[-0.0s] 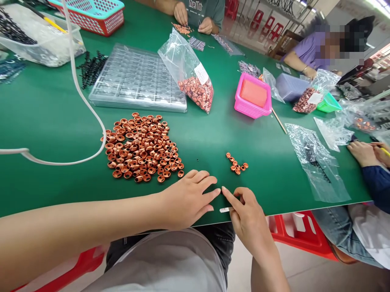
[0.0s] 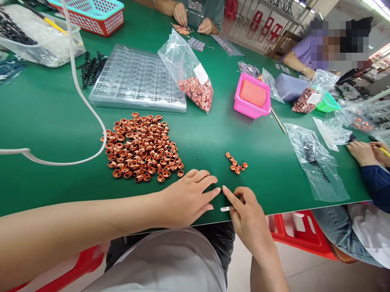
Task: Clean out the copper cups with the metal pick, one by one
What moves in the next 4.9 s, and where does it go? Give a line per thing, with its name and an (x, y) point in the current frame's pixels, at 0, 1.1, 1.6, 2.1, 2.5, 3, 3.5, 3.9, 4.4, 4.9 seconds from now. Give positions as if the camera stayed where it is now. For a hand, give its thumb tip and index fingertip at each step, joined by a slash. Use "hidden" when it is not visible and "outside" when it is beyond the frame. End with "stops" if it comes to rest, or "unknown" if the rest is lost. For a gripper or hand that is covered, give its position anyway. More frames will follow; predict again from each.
metal tweezers: (227, 208) (222, 210) (219, 235) (227, 222) (219, 252) (221, 249) (224, 259) (261, 251) (239, 216) (220, 194)
tiny black plastic bits: hidden (217, 194) (213, 205) (208, 217) (205, 226) (206, 228) (205, 229) hidden hidden hidden
left hand: (212, 206)/(220, 193) (211, 215)/(219, 226) (218, 210)/(232, 222) (218, 210)/(232, 221) (219, 213)/(231, 220) (221, 216)/(233, 225) (221, 219)/(232, 225) (222, 238)/(234, 232) (221, 148)/(233, 160) (228, 149)/(235, 160)
right hand: (237, 205)/(224, 187) (231, 205)/(217, 186) (229, 223)/(211, 209) (236, 213)/(221, 196) (229, 231)/(211, 219) (232, 235)/(219, 217) (231, 242)/(217, 228) (254, 236)/(248, 220) (243, 210)/(237, 195) (227, 189)/(220, 176)

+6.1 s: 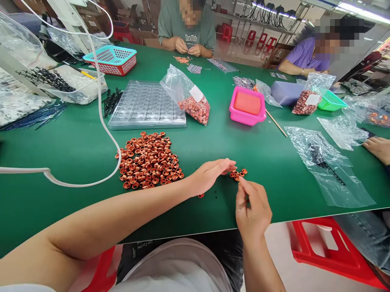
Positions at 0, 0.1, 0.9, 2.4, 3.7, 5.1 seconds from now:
metal tweezers: (247, 200) (258, 201) (277, 210) (254, 193) (254, 194) (240, 206)
copper cup: (201, 195) (201, 195) (201, 195) (209, 181) stops
left hand: (231, 159)/(238, 165) (231, 159)/(237, 164) (199, 203)/(202, 191) (207, 186)/(215, 183) stops
right hand: (241, 192)/(238, 179) (250, 192)/(250, 181) (262, 201)/(256, 199) (241, 188)/(241, 185) (241, 191)/(240, 186) (228, 203)/(226, 194)

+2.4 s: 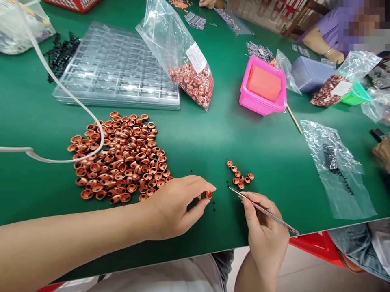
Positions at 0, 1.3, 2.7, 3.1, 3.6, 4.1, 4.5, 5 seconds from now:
metal tweezers: (264, 211) (266, 218) (248, 235) stops
right hand: (247, 202)/(247, 196) (247, 207)/(248, 203) (229, 222)/(230, 218) stops

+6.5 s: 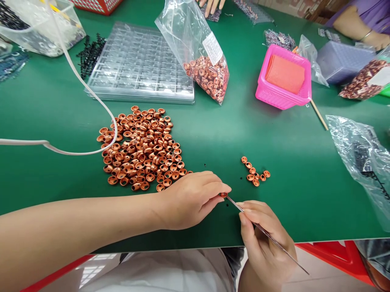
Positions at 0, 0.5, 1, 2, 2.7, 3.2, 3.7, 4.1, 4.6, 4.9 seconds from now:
metal tweezers: (267, 234) (267, 233) (265, 233) (270, 238) (270, 235) (272, 236) (257, 251) (245, 262) (243, 268) (241, 270)
copper cup: (224, 194) (224, 194) (222, 195) (224, 198) (224, 198) (224, 198) (228, 209) (226, 221) (225, 224) (224, 225)
left hand: (222, 196)/(232, 193) (221, 195)/(231, 194) (220, 195)/(227, 196) (222, 198)/(230, 200) (222, 200)/(229, 199) (223, 200)/(230, 199) (225, 210)/(235, 211) (227, 222)/(234, 223) (226, 226)/(233, 228) (224, 227)/(232, 232)
right hand: (244, 219)/(246, 215) (245, 220)/(246, 215) (243, 219)/(243, 215) (244, 221)/(245, 217) (245, 220)/(247, 216) (247, 221)/(250, 219) (258, 235)/(250, 219) (238, 235)/(228, 223) (241, 249)/(223, 229) (241, 250)/(221, 233)

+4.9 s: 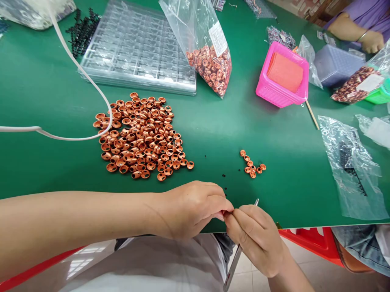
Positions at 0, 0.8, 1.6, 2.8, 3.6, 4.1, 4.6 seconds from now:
metal tweezers: (239, 250) (248, 243) (237, 244) (299, 241) (251, 237) (258, 237) (278, 237)
copper cup: (224, 212) (228, 208) (225, 211) (228, 201) (219, 189) (206, 182) (194, 176)
left hand: (224, 213)/(231, 218) (227, 208)/(235, 211) (225, 210)/(232, 212) (224, 202)/(233, 204) (216, 191)/(223, 192) (207, 170)/(216, 166) (242, 155)/(243, 153)
right hand: (238, 234)/(221, 218) (236, 224)/(232, 215) (229, 224)/(219, 213) (269, 209)/(276, 209) (242, 211)/(242, 208) (244, 210)/(246, 205) (259, 211)/(257, 204)

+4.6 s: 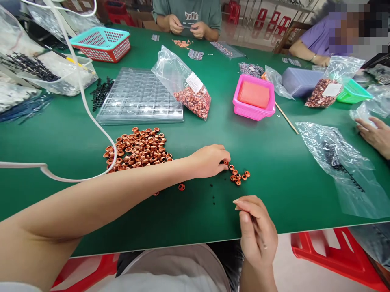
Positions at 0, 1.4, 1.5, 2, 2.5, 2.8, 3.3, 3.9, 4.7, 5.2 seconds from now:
metal tweezers: (259, 235) (253, 199) (253, 200) (252, 199) (255, 198) (256, 199) (243, 223) (240, 227) stops
copper cup: (226, 162) (206, 194) stops
left hand: (227, 166)/(228, 164) (203, 197)/(212, 196) (203, 197)/(212, 196) (203, 197)/(213, 196) (203, 198)/(212, 195) (204, 197)/(213, 195) (202, 200)/(214, 198) (202, 199)/(213, 198) stops
right hand: (243, 213)/(238, 206) (239, 194)/(238, 186) (239, 195)/(238, 187) (238, 193)/(237, 186) (238, 192)/(238, 185) (239, 192)/(240, 187) (229, 215)/(224, 209) (227, 218)/(221, 210) stops

